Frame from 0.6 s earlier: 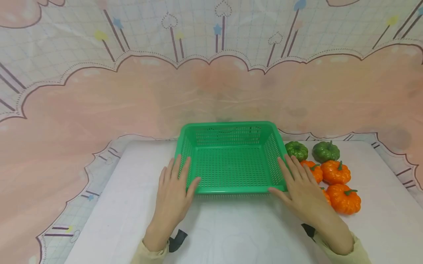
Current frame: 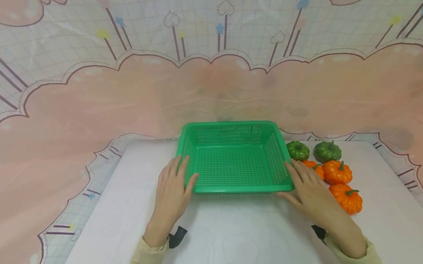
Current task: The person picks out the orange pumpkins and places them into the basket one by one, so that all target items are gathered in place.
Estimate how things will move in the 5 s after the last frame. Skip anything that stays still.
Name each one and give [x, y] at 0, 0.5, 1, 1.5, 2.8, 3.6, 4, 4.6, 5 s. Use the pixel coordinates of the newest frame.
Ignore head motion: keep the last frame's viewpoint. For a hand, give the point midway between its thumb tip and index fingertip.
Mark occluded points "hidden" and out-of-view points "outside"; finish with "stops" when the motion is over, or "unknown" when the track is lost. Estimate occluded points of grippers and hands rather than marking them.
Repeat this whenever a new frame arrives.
small orange pumpkin: [314, 197] [314, 197] [314, 197] [314, 197] [314, 197] [310, 198] [310, 197] [311, 191] [313, 187]
left hand: [188, 165] [184, 163] [179, 160] [177, 158] stops
right hand: [276, 177] [283, 179] [289, 180] [293, 185] [297, 196] [296, 196] [297, 196] [297, 189] [298, 184]

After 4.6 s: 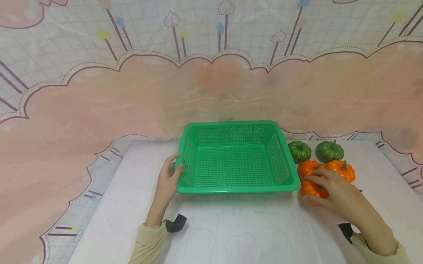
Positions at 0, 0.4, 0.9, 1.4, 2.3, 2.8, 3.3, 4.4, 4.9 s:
small orange pumpkin: [314, 191] [315, 185] [317, 180] [316, 176] [301, 167] [292, 164] [282, 162] [264, 158] [258, 155]
right hand: [299, 189] [300, 184] [301, 179] [299, 175] [285, 168] [277, 164] [268, 163] [250, 159] [245, 157]

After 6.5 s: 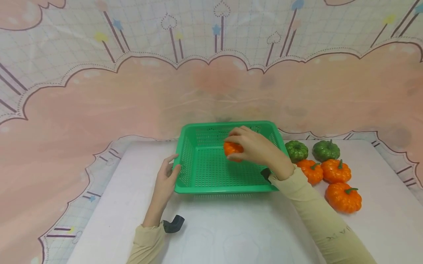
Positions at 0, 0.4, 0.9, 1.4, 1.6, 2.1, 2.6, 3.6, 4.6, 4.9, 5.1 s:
small orange pumpkin: [234, 150] [229, 149] [225, 149] [223, 149] [223, 149] [222, 150] [219, 151] stops
right hand: [221, 151] [217, 151] [214, 151] [211, 150] [211, 150] [210, 151] [206, 152] stops

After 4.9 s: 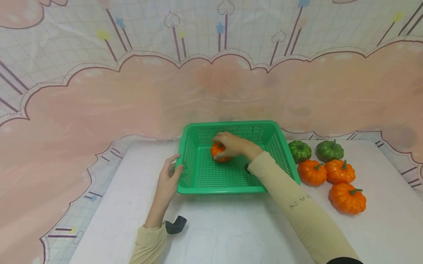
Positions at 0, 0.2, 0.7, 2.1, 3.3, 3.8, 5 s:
right hand: [208, 150] [208, 150] [212, 148] [226, 145] [247, 143] [255, 143] [274, 148]

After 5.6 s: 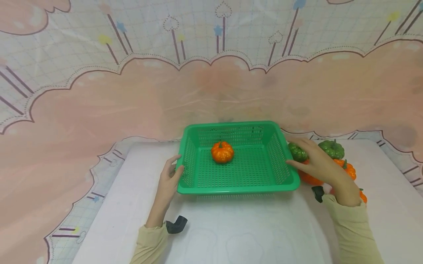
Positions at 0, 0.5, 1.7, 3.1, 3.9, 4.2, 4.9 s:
small orange pumpkin: [311, 176] [311, 176] [311, 176] [311, 170] [312, 170] [311, 166] [311, 154]
right hand: [281, 151] [288, 155] [297, 159] [297, 169] [296, 166] [295, 162] [293, 152]

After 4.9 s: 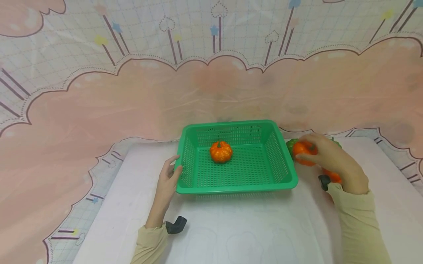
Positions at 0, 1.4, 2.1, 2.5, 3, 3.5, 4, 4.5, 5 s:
small orange pumpkin: [305, 153] [297, 140] [284, 137] [279, 137] [272, 138] [267, 139] [259, 142] [257, 143] [254, 145]
right hand: [291, 150] [282, 137] [271, 134] [266, 135] [259, 136] [254, 137] [248, 139] [245, 140] [242, 142]

